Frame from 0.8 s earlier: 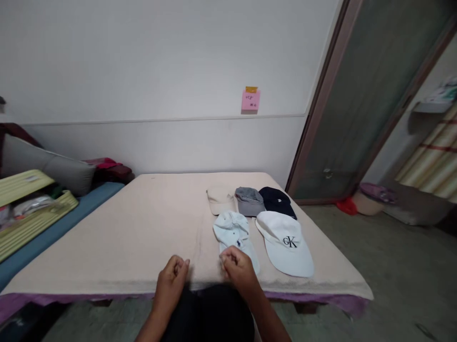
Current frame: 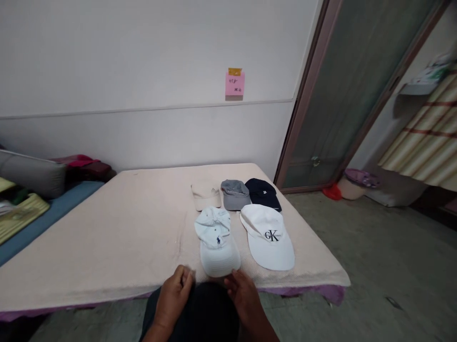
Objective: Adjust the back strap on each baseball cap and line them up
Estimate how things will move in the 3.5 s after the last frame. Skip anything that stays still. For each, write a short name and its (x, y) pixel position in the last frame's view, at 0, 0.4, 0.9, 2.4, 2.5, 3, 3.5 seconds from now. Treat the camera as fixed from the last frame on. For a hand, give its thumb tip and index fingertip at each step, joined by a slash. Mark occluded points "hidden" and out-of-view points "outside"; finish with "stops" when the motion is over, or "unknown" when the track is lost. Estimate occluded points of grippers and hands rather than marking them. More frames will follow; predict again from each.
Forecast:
light blue baseball cap: (217, 240) (217, 240) (194, 255) (182, 341) (183, 341) outside outside
left hand: (192, 273)/(189, 282) (191, 279)/(189, 286) (156, 248)/(175, 246) (180, 300)/(175, 322) (181, 300)/(175, 322) (175, 299)/(184, 301) (154, 302)/(161, 305)
right hand: (233, 267)/(232, 268) (226, 265)/(231, 266) (219, 286)/(218, 278) (186, 303)/(177, 293) (188, 299)/(180, 295) (194, 279)/(193, 286) (177, 299)/(181, 302)

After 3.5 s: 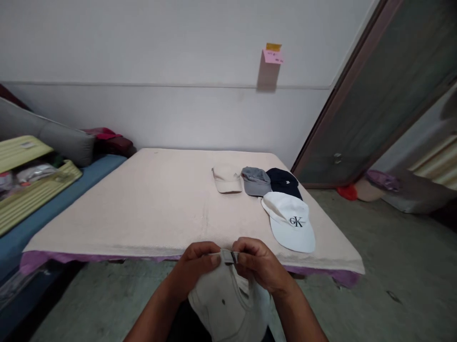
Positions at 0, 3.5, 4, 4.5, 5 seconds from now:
light blue baseball cap: (228, 302) (158, 208) stops
white CK baseball cap: (291, 220) (289, 218) (221, 221) (217, 219) (230, 256)
left hand: (219, 256)/(221, 260) (187, 244)/(184, 245) (199, 208)/(206, 201) (207, 220)/(208, 224) (233, 246)/(233, 258)
right hand: (239, 256)/(238, 260) (292, 238)/(298, 245) (255, 249)/(251, 245) (263, 238)/(262, 237) (241, 248)/(233, 238)

